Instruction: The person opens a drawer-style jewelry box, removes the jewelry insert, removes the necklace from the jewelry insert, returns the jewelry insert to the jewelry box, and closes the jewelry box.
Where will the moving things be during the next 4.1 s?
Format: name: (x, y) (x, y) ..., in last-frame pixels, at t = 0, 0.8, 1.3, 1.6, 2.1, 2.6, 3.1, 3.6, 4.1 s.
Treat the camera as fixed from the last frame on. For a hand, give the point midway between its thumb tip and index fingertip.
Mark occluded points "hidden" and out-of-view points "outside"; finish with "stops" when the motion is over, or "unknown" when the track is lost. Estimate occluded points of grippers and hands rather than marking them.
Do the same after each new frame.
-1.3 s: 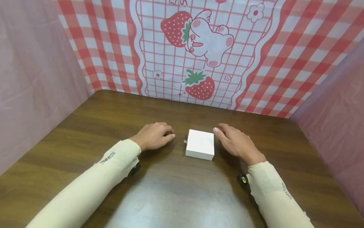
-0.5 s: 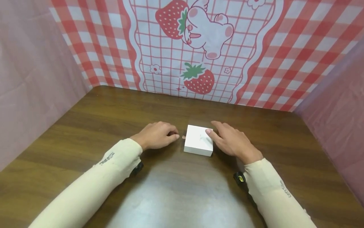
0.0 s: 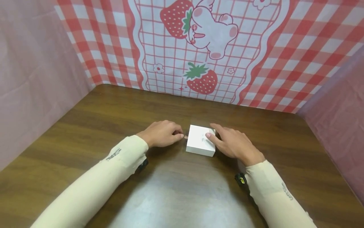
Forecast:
tan jewelry box drawer: hidden hidden hidden (188, 137) (186, 138) (184, 137) (182, 137) (181, 137) (179, 137)
left hand: (187, 135) (190, 139) (189, 139) (187, 138) (185, 137) (181, 136) (178, 136) (175, 135) (173, 135)

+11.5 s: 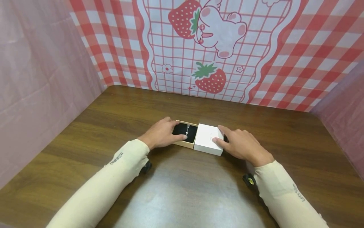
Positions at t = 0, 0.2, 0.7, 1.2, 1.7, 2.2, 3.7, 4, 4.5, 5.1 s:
tan jewelry box drawer: (185, 135) (185, 135) (182, 135) (178, 136) (174, 135) (179, 133) (188, 137) stops
right hand: (219, 132) (219, 132) (218, 133) (214, 132) (201, 131) (193, 134) (194, 134) (194, 133) (195, 129) (196, 125)

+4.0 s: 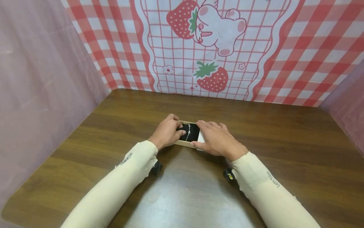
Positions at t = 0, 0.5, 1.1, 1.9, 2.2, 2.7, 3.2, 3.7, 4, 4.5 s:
black foam jewelry insert: (189, 132) (187, 130) (187, 129) (190, 123) (191, 123) (195, 123) (198, 123) stops
thin silver necklace: (189, 132) (187, 129) (188, 127) (190, 122) (192, 121) (195, 121) (197, 121) (198, 119) (196, 118) (193, 119)
left hand: (187, 131) (185, 127) (186, 125) (189, 119) (190, 117) (193, 116) (194, 120) (198, 123) (196, 123) (194, 121)
right hand: (196, 133) (197, 129) (198, 125) (203, 119) (204, 116) (204, 117) (206, 117) stops

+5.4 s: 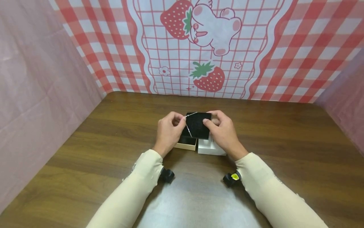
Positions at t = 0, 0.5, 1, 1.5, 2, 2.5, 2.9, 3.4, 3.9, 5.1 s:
thin silver necklace: (187, 121) (186, 122) (186, 124) (186, 126) (185, 128) (182, 127) (183, 125) (181, 121) (180, 119) (169, 110)
left hand: (188, 119) (186, 118) (186, 118) (185, 116) (186, 113) (183, 109) (185, 107) (180, 99) (176, 95) (154, 82)

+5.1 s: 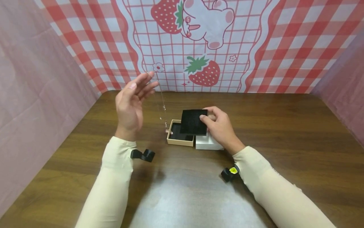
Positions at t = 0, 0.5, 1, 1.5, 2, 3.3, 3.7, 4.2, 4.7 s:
thin silver necklace: (163, 108) (155, 108) (154, 109) (153, 118) (150, 126) (151, 130) stops
left hand: (146, 79) (136, 76) (136, 78) (138, 83) (135, 86) (144, 95) (150, 101) (154, 108) (155, 111)

